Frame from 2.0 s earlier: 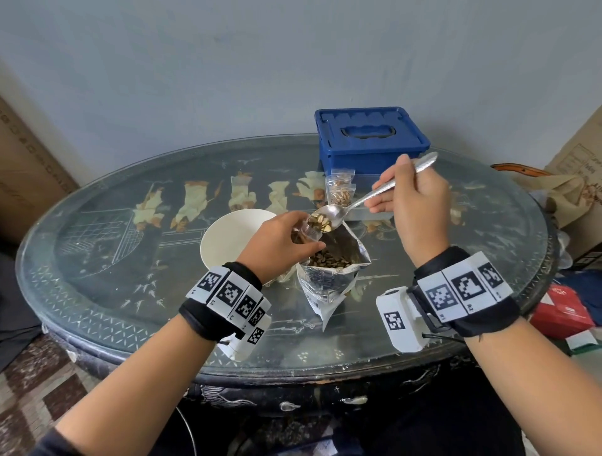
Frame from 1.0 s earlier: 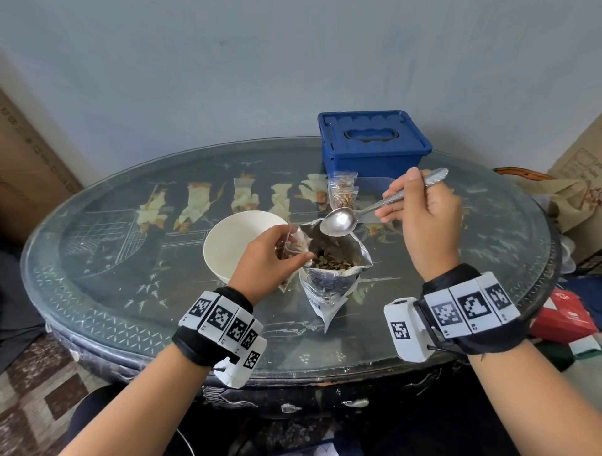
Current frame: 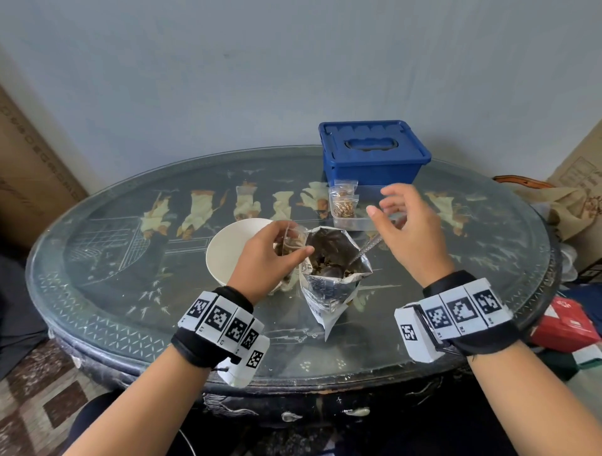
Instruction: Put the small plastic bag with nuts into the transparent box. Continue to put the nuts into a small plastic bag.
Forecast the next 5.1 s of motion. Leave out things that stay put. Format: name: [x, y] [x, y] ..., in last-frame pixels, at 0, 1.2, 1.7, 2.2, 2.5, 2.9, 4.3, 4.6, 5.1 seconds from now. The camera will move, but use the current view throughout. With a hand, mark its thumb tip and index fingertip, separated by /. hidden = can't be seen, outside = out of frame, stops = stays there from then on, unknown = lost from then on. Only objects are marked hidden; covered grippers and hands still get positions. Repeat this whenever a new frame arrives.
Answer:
small clear zip bag for nuts: [291, 243] [337, 191] [390, 141] [370, 184] [365, 189] stops
small clear zip bag for nuts: hidden hidden hidden hidden hidden hidden hidden [265, 251] [276, 184]
left hand: [310, 247]/[298, 226] [320, 160]/[333, 157] [371, 124]/[371, 125] [365, 181]/[363, 179] [359, 186]/[357, 176] [351, 173]/[353, 173] [260, 257]/[255, 252] [259, 238]/[257, 243] [259, 169]/[262, 177]
right hand: [370, 207]/[380, 193] [353, 166]/[345, 172] [398, 123]/[399, 124] [381, 181]/[378, 181] [376, 185]/[372, 186] [378, 180]/[383, 178] [357, 279]/[360, 255] [357, 277]/[360, 256] [406, 150]/[397, 140]

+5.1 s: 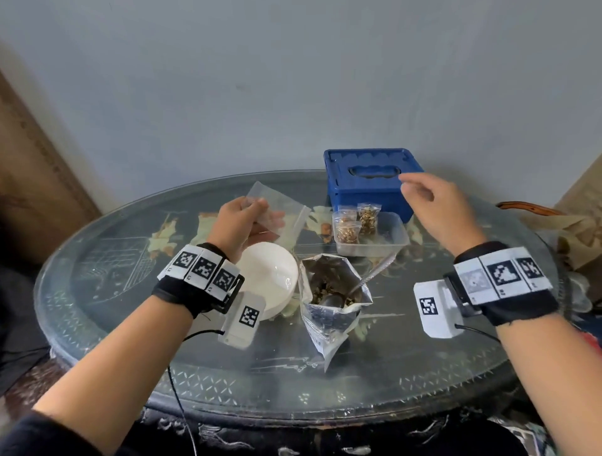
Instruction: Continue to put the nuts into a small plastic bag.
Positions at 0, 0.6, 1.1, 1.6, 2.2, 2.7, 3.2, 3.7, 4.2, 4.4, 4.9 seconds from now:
metal spoon: [364, 281] [364, 281] [364, 281] [364, 281] [364, 281] [360, 283] [346, 265] [352, 271] [352, 270] [353, 268] [358, 265]
small clear zip bag for nuts: [278, 212] [303, 228] [308, 297] [302, 304] [295, 297] [293, 293] [296, 292] [299, 292] stops
left hand: [263, 198]/[266, 205] [292, 229]/[271, 198] [327, 318]/[316, 253] [323, 320]/[312, 281] [315, 311]/[301, 280] [312, 306]/[294, 278] [312, 300]/[296, 273] [315, 300]/[300, 275] [317, 302]/[302, 276] stops
right hand: [405, 183]/[397, 173] [335, 229]/[330, 246] [313, 283]/[316, 291] [317, 300]/[306, 298] [331, 278]/[329, 273] [365, 253]/[372, 234] [350, 258]/[346, 264] [356, 268]/[353, 276] [346, 266]/[346, 278] [348, 265]/[345, 274] [354, 261]/[351, 272]

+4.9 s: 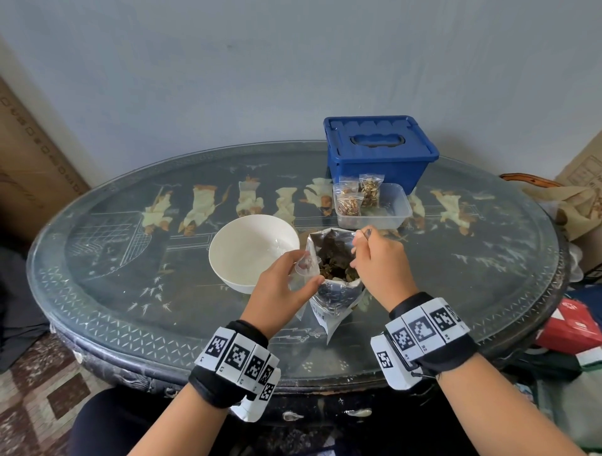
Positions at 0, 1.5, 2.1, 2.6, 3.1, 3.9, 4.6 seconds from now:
metal spoon: [363, 236] [373, 250] [386, 230] [384, 228] [374, 227] [365, 209] [370, 230]
small clear zip bag for nuts: [304, 267] [298, 266] [311, 246] [318, 246] [329, 248] [328, 243] [300, 255]
left hand: [320, 275]/[307, 249] [318, 269]/[302, 240] [326, 255]/[316, 228] [333, 260]/[324, 230] [342, 263]/[330, 231] [342, 255]/[328, 222] [316, 264]/[300, 241]
right hand: [359, 232]/[355, 243] [416, 224]/[401, 233] [437, 196]/[420, 208] [430, 193]/[414, 205] [410, 195]/[396, 207] [383, 174]/[373, 191] [399, 190]/[388, 204]

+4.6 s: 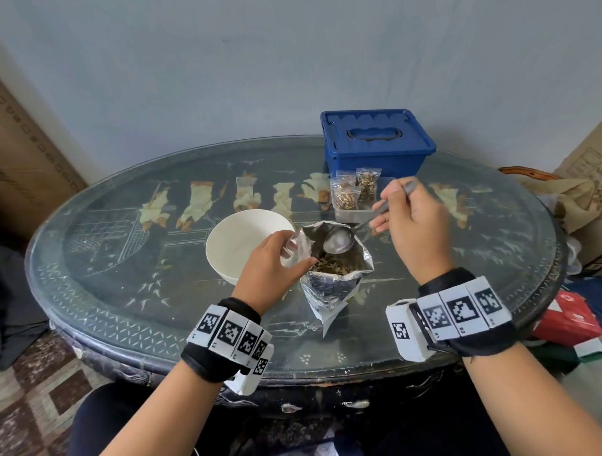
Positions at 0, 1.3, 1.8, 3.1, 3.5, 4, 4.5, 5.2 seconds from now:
metal spoon: [365, 222] [364, 243] [373, 237] [350, 206] [365, 190] [355, 239] [353, 246] [372, 244]
small clear zip bag for nuts: [296, 248] [296, 253] [296, 245] [317, 237] [300, 241] [297, 251] stops
left hand: [312, 258]/[296, 234] [313, 260]/[298, 237] [312, 255]/[299, 228] [335, 248]/[320, 216] [317, 250]/[302, 229] [316, 258]/[301, 237] stops
right hand: [394, 182]/[383, 196] [400, 215]/[386, 227] [421, 210]/[405, 220] [374, 165]/[363, 186] [407, 149]/[392, 164] [355, 235]/[346, 238] [356, 236]/[347, 248] [412, 221]/[398, 227]

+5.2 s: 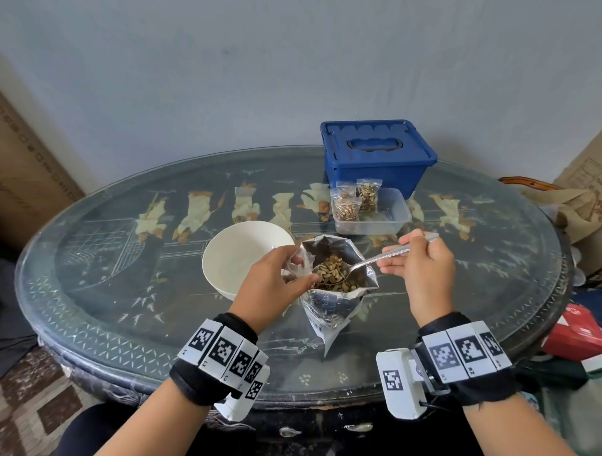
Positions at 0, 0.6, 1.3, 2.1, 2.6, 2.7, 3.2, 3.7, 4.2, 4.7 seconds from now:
metal spoon: [374, 259] [389, 234] [358, 226] [348, 221] [359, 248] [354, 255] [350, 259] [360, 262] [360, 264] [382, 253]
small clear zip bag for nuts: [297, 266] [311, 256] [319, 253] [302, 258] [294, 266] [294, 267] [294, 269] [296, 272] [294, 271] [295, 266]
left hand: [316, 274]/[301, 248] [326, 265]/[315, 234] [336, 266]/[323, 233] [324, 267]/[311, 241] [313, 276]/[301, 254] [313, 277]/[301, 255] [313, 278]/[302, 255] [315, 279]/[303, 256] [313, 280]/[299, 255] [312, 276]/[299, 249]
right hand: [416, 235]/[402, 241] [446, 204]/[429, 212] [385, 190]/[373, 208] [380, 181]/[364, 199] [377, 227]/[365, 240] [361, 244]/[352, 251] [355, 251]/[347, 256] [365, 250]/[360, 263] [394, 240]/[380, 252] [431, 227]/[414, 237]

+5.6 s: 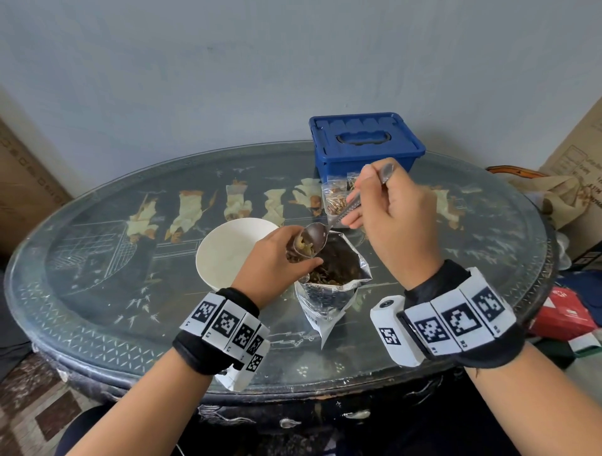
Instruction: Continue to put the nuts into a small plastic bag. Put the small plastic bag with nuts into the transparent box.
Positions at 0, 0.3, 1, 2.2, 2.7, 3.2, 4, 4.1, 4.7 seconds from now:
metal spoon: [344, 210] [353, 205] [346, 248] [347, 274] stops
small clear zip bag for nuts: [303, 245] [298, 249] [284, 261] [305, 187] [329, 159] [319, 165] [309, 186] [309, 187] [359, 141]
left hand: [320, 258]/[308, 231] [319, 257]/[304, 231] [302, 265]/[290, 246] [312, 157]/[305, 150] [306, 129]/[316, 132] [296, 187]/[301, 193] [318, 186]/[306, 181] [313, 183]/[299, 197] [343, 118]/[342, 119]
right hand: [367, 167]/[357, 186] [383, 158]/[369, 177] [367, 219]/[360, 230] [312, 208]/[313, 195] [339, 135]/[331, 130] [340, 135]/[336, 136] [325, 167]/[318, 162] [325, 167]/[317, 162] [374, 112]/[369, 114]

